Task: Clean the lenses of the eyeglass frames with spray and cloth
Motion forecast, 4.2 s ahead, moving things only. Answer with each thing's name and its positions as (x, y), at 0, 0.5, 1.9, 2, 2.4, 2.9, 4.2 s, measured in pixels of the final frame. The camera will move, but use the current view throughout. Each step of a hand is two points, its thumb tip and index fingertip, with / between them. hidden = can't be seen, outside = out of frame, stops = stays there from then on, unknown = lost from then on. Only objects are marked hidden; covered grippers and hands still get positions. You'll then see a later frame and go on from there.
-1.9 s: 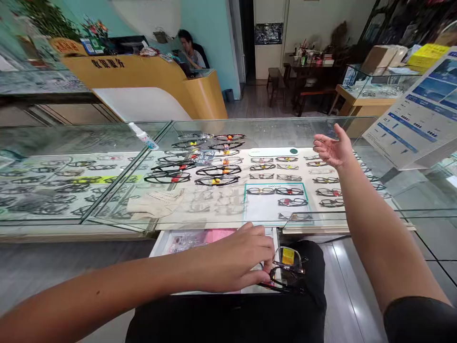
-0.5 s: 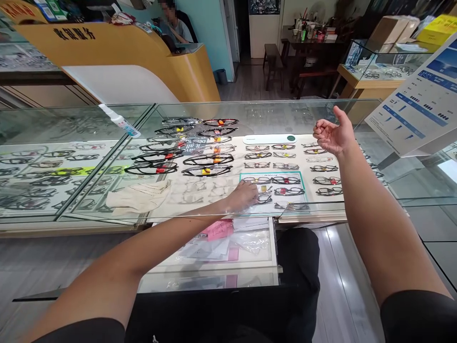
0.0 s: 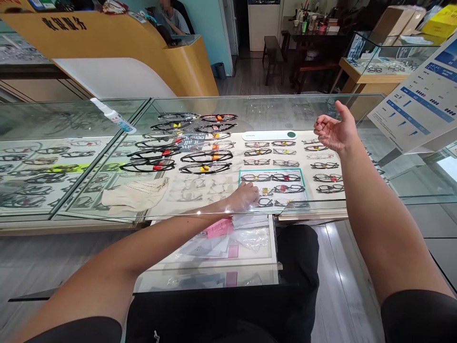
dark eyeglasses with yellow label: (263, 196) (263, 194) (253, 196) stops
left hand: (258, 204)/(255, 203) (262, 202)/(256, 197) (159, 253)/(166, 242) (156, 257)/(159, 245) (147, 269)/(144, 265) (152, 257)/(158, 250) (207, 228)/(206, 228)
right hand: (335, 100)/(323, 115) (334, 101)/(324, 115) (206, 255)/(194, 255) (205, 255)/(193, 256) (202, 251)/(188, 250) (205, 244)/(187, 249) (223, 249)/(225, 246)

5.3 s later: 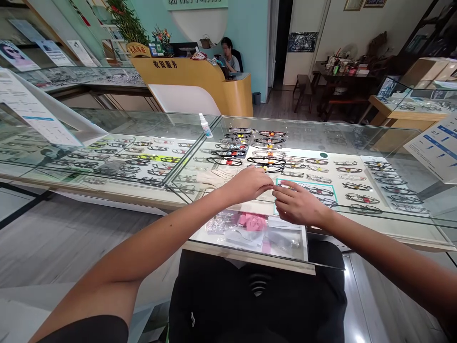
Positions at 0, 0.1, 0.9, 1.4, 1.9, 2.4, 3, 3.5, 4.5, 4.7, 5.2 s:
black eyeglasses with yellow tag: (266, 168) (266, 168) (263, 168) (253, 221) (256, 201) stops
black eyeglasses with orange tag: (266, 161) (266, 161) (266, 161) (266, 161) (266, 161) (266, 161) (259, 163) (251, 208) (258, 190) stops
cream cleaning cloth: (216, 178) (216, 178) (216, 178) (217, 180) (215, 181) (189, 172) (173, 167) stops
left hand: (274, 187)/(270, 191) (274, 186)/(270, 190) (219, 189)/(221, 186) (210, 195)/(216, 184) (204, 185)/(209, 186) (173, 170)/(179, 168) (165, 158)/(156, 159) (169, 162)/(156, 161) stops
right hand: (277, 208)/(278, 207) (277, 207)/(278, 207) (262, 179)/(263, 173) (250, 236)/(254, 227) (253, 215)/(255, 208) (240, 223)/(247, 229) (262, 169)/(264, 167) (251, 219)/(256, 216) (244, 222)/(247, 219) (245, 197)/(248, 203) (268, 153)/(269, 154)

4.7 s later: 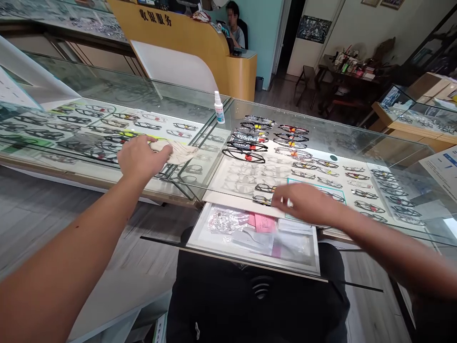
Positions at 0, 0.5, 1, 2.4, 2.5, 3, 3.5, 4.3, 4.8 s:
thin-rimmed eyeglasses with orange tags: (291, 150) (289, 146) (290, 150) (269, 171) stops
right hand: (274, 202)/(274, 208) (290, 151)/(290, 153) (291, 157)/(292, 161) (270, 169)/(269, 170) (272, 173)/(272, 174) (271, 177)/(271, 178) stops

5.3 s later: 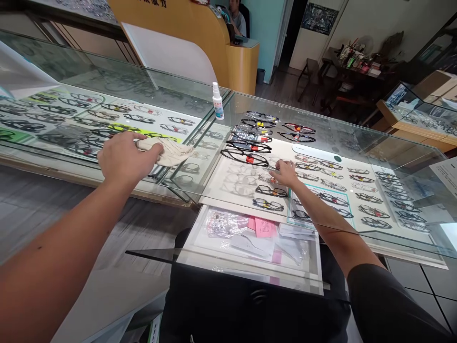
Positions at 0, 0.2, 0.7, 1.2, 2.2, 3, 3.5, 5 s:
dark red-and-black eyeglasses: (298, 132) (298, 132) (298, 132) (298, 132) (298, 132) (298, 134) (310, 142) (249, 176)
right hand: (270, 171)/(276, 169) (269, 172)/(274, 170) (270, 173)/(273, 170) (271, 173)/(273, 170) (286, 170)/(281, 167) (299, 135)/(300, 136) (311, 144)/(309, 146) (254, 178)/(252, 178)

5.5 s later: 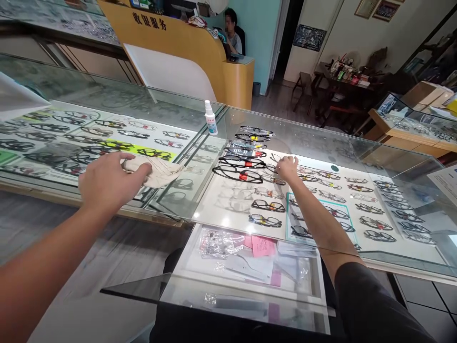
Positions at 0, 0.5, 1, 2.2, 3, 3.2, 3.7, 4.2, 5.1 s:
black eyeglasses with red tags: (240, 170) (240, 170) (240, 170) (240, 170) (240, 170) (240, 170) (243, 172) (243, 171) (243, 188)
cream cleaning cloth: (157, 172) (153, 175) (150, 174) (158, 173) (161, 167) (143, 168) stops
left hand: (151, 163)/(133, 159) (154, 162)/(134, 161) (153, 161)/(133, 160) (148, 166)/(132, 160) (151, 162)/(141, 148) (233, 178)/(235, 171) (242, 173)/(240, 172) (241, 177)/(239, 173) (236, 195)/(233, 192)
right hand: (277, 168)/(276, 170) (274, 169)/(276, 169) (267, 166)/(273, 165) unknown

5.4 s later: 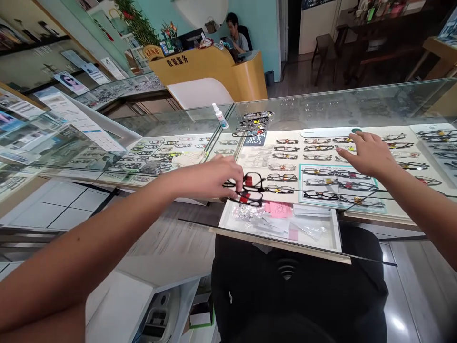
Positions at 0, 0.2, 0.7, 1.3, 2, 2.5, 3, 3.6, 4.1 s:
black eyeglasses with red tags: (244, 190) (254, 214) (262, 203) (250, 184) stops
left hand: (239, 196)/(237, 195) (244, 217)/(245, 217) (255, 208)/(256, 207) (247, 189)/(246, 189) (249, 188)/(244, 185) (248, 176)/(250, 174) (250, 179)/(251, 178) (245, 188)/(248, 182) (243, 185)/(244, 186)

